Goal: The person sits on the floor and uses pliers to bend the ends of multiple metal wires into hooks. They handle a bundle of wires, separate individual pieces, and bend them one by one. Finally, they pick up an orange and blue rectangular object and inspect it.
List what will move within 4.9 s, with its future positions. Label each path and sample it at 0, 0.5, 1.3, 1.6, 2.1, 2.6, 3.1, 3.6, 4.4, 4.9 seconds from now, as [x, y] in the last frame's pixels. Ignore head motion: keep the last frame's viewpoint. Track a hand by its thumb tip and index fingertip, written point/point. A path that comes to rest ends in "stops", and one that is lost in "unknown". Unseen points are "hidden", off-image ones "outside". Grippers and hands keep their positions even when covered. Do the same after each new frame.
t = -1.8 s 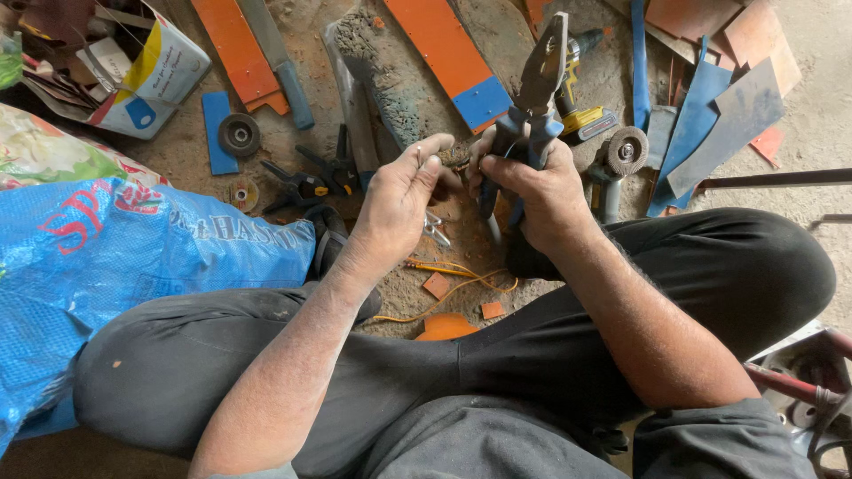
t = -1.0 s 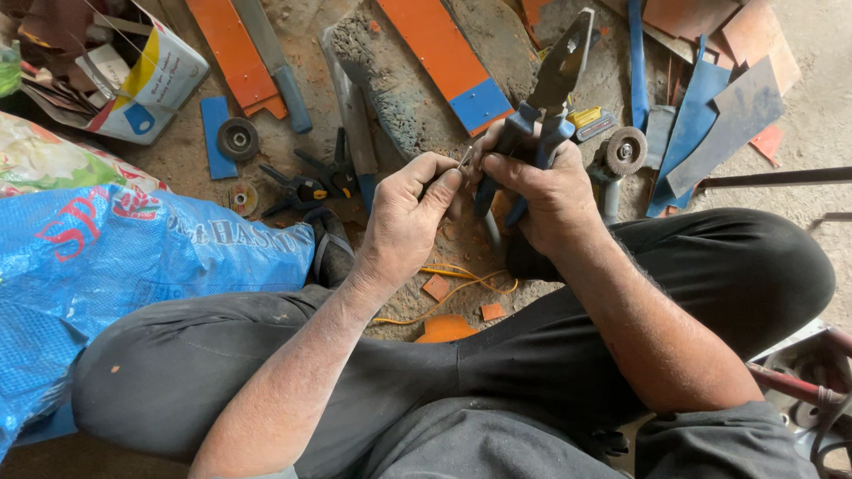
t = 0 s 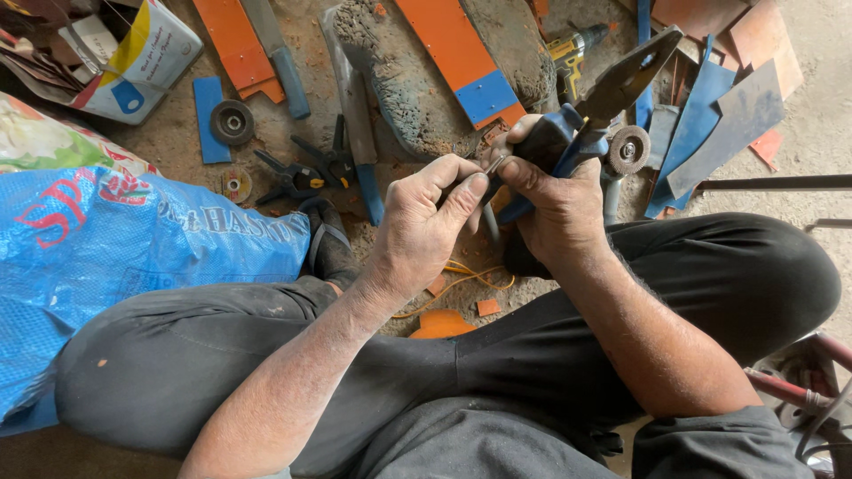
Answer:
blue-handled pliers: [580, 122] [579, 122] [431, 181] [422, 176] [448, 142] [477, 164] [474, 173] [479, 178] [479, 169] [489, 180]
bundle of metal wires: hidden hidden hidden hidden hidden hidden hidden [318, 225] [324, 214] [383, 236]
thin metal wire: [491, 168] [488, 169] [276, 89] [249, 95] [366, 106] [437, 143] [445, 148] [451, 158] [429, 164] hidden
left hand: [485, 181]/[489, 191] [483, 179]/[487, 193] [276, 103]/[306, 129] [247, 113]/[284, 142] [359, 115]/[368, 142] [434, 142]/[434, 155] [448, 149]/[449, 153] [450, 163]/[454, 158] [438, 174]/[436, 158] [420, 154]/[417, 155]
right hand: [507, 166]/[519, 133] [500, 166]/[515, 134] [435, 193]/[432, 181] [422, 177]/[425, 174] [454, 186]/[463, 173] [469, 212]/[472, 192] [469, 222]/[473, 199] [470, 216]/[473, 173] [506, 186]/[495, 144] [514, 184]/[506, 163]

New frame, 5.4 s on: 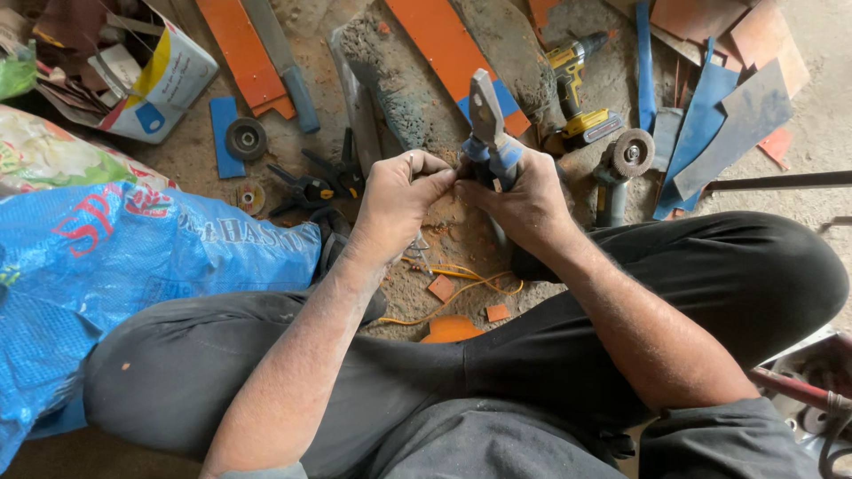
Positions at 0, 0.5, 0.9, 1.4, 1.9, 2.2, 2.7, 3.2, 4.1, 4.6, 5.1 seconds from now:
blue-handled pliers: [491, 146] [452, 179] [520, 131] [558, 108] [550, 104] [546, 103] [535, 101] [529, 103] [471, 157] [439, 200] [464, 132]
bundle of metal wires: [418, 247] [423, 249] [430, 222] [433, 235] [436, 250] hidden hidden hidden hidden hidden hidden
thin metal wire: hidden hidden [396, 151] [414, 157] [464, 155] [468, 153] [467, 155] [464, 155] [377, 110] [298, 116] [357, 93]
left hand: [451, 175]/[454, 177] [446, 183]/[453, 177] [410, 168]/[433, 143] [425, 159]/[434, 149] [455, 171]/[462, 176] [462, 171]/[465, 181] [456, 172]/[461, 179] [456, 171]/[465, 187] [370, 129]/[388, 152] [294, 132]/[325, 154] [351, 112]/[366, 132]
right hand: [457, 187]/[466, 165] [465, 195]/[461, 155] [479, 164]/[482, 152] [504, 160]/[507, 131] [493, 157]/[494, 132] [486, 153]/[492, 126] [479, 156]/[488, 127] [475, 158]/[483, 129] [443, 197]/[448, 182] [432, 204]/[436, 195] [461, 182]/[461, 167]

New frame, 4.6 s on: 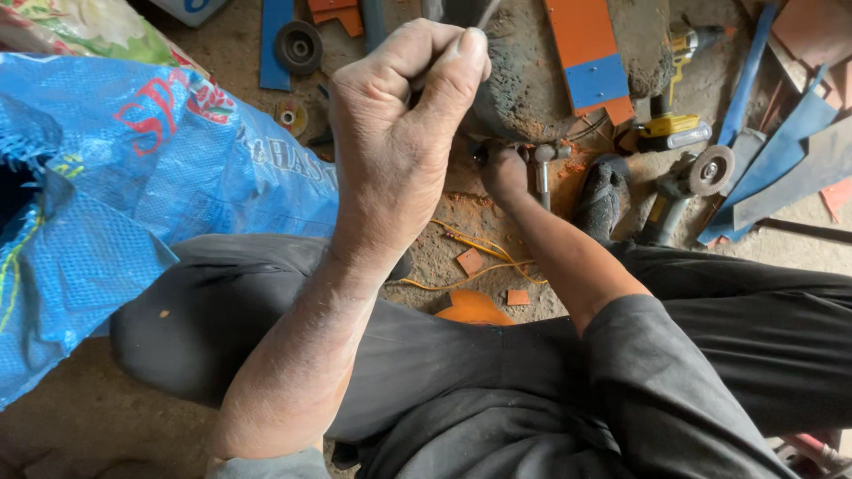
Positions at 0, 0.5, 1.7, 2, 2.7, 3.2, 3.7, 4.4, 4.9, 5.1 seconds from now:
blue-handled pliers: [482, 154] [589, 98] [596, 146] [597, 150] [597, 130] [581, 150] [647, 126] [712, 105] [734, 105] [736, 107]
bundle of metal wires: hidden hidden hidden hidden hidden [420, 156] [475, 170] [547, 189] [535, 201] hidden
thin metal wire: [487, 15] [561, 10] [599, 101] [614, 111] [570, 89] [542, 118] hidden hidden hidden hidden
thin metal wire: hidden hidden hidden hidden hidden hidden hidden [539, 116] [571, 94] [613, 114]
left hand: [477, 36]/[491, 80] [545, 34]/[539, 67] [603, 108]/[599, 120] [614, 116]/[613, 123] [558, 91]/[558, 67] [545, 124]/[541, 121] [571, 144]/[570, 147] [557, 127]/[583, 125] [568, 119]/[585, 121] [602, 126]/[600, 135]
right hand: [473, 156]/[481, 148] [562, 155]/[564, 137] [571, 199]/[577, 169] [574, 189]/[601, 156] [591, 175]/[638, 120] [609, 174]/[604, 123] [579, 164]/[591, 155] [628, 151]/[645, 119] [643, 148]/[657, 110] [642, 143]/[656, 109]

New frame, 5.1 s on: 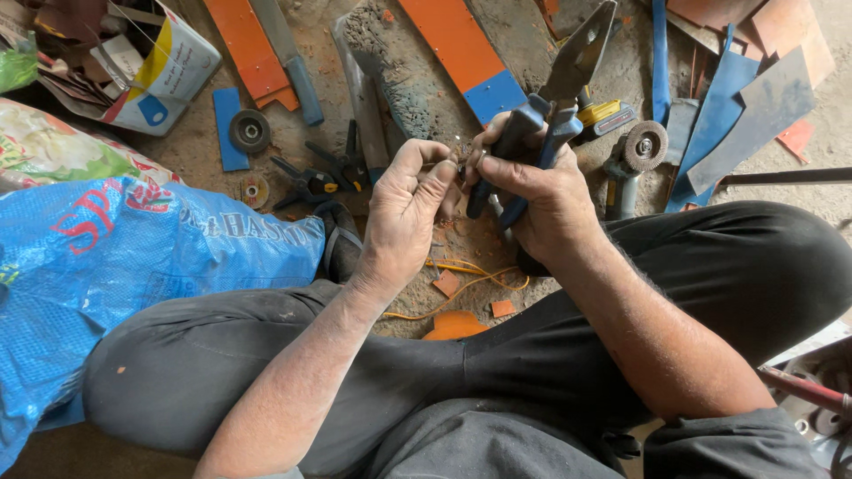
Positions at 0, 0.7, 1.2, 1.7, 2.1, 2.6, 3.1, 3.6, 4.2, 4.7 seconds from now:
blue-handled pliers: [550, 113] [556, 117] [550, 118] [546, 118] [522, 121] [436, 184] [442, 159] [471, 159] [467, 157] [466, 154]
bundle of metal wires: hidden hidden hidden [366, 222] hidden hidden hidden hidden hidden [296, 184]
thin metal wire: [458, 149] [468, 153] [468, 159] [466, 160] [434, 139] [298, 106] [334, 113] [425, 141] [424, 127] [426, 131]
left hand: [450, 162]/[460, 168] [459, 167]/[469, 170] [460, 174]/[470, 186] [459, 177]/[468, 195] [422, 157]/[432, 188] [298, 130]/[324, 169] [331, 132]/[347, 169] [416, 145]/[412, 178] [424, 131]/[437, 141] [423, 137]/[433, 136]
right hand: [488, 165]/[493, 134] [486, 164]/[499, 133] [479, 164]/[492, 135] [476, 165]/[487, 137] [466, 175]/[477, 149] [441, 186]/[442, 181] [451, 191]/[458, 169] [462, 210]/[466, 194] [462, 201]/[463, 172] [460, 188]/[463, 142]

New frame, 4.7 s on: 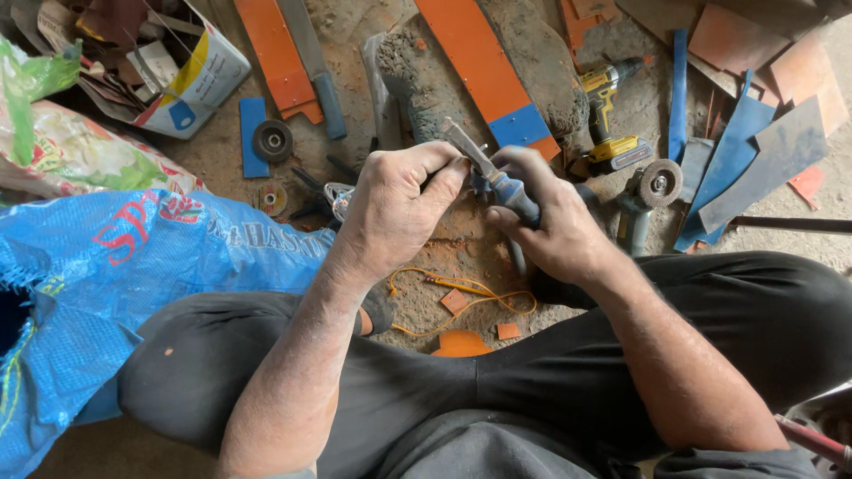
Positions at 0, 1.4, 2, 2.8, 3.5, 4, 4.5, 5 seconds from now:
blue-handled pliers: [497, 181] [512, 203] [514, 185] [527, 161] [551, 146] [566, 153] [561, 152] [555, 145]
bundle of metal wires: [338, 200] hidden [447, 260] [444, 188] [448, 210] hidden hidden hidden
thin metal wire: hidden hidden hidden hidden [444, 140] [473, 173] [484, 178] [479, 178]
left hand: [465, 164]/[472, 163] [454, 164]/[444, 169] [478, 197]/[478, 205] [449, 172]/[461, 144] [434, 162]/[445, 168] [461, 182]/[464, 187] [477, 192]/[480, 199] [471, 193]/[477, 195]
right hand: [488, 213]/[495, 169] [544, 201]/[521, 170] [482, 215]/[495, 182] [487, 196]/[491, 174] [503, 184]/[502, 166] [504, 190]/[514, 167] [493, 185]/[510, 157] [487, 185]/[505, 154]

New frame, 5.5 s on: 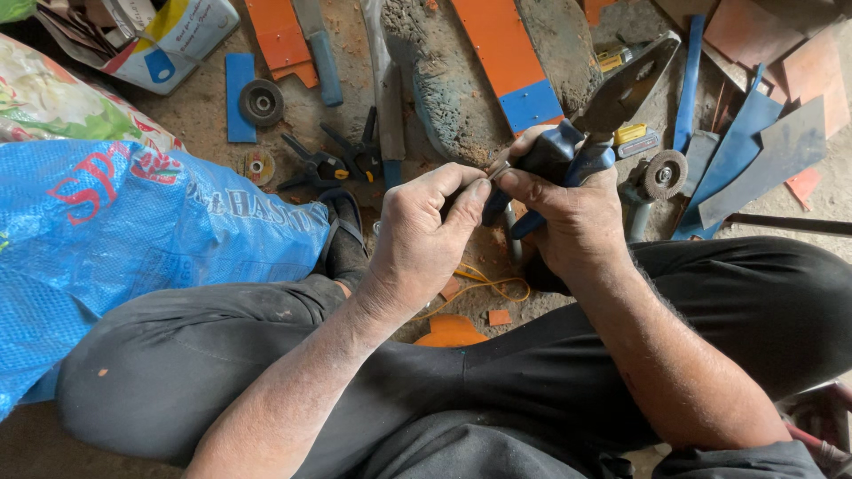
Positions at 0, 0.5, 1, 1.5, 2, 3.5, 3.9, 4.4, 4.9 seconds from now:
blue-handled pliers: [586, 142] [585, 141] [571, 137] [452, 186] [465, 175] [504, 184] [497, 184] [468, 214] [462, 204]
bundle of metal wires: hidden [376, 227] hidden hidden hidden [336, 218] [330, 232] hidden hidden
thin metal wire: [498, 172] [497, 172] [488, 164] [426, 121] [419, 123] [473, 154] [459, 153] [371, 112] [364, 113]
left hand: [489, 186]/[495, 187] [488, 186]/[494, 187] [474, 176]/[477, 187] [414, 143]/[419, 145] [410, 140]/[414, 150] [471, 162]/[472, 163] [459, 159]/[442, 177] [370, 117]/[379, 139] [366, 120]/[379, 141]
right hand: [503, 179]/[527, 147] [505, 178]/[526, 146] [498, 176]/[516, 149] [450, 191]/[448, 188] [469, 202]/[476, 179] [492, 231]/[492, 211] [482, 212]/[493, 204] [467, 228]/[472, 216] [461, 220]/[467, 210]

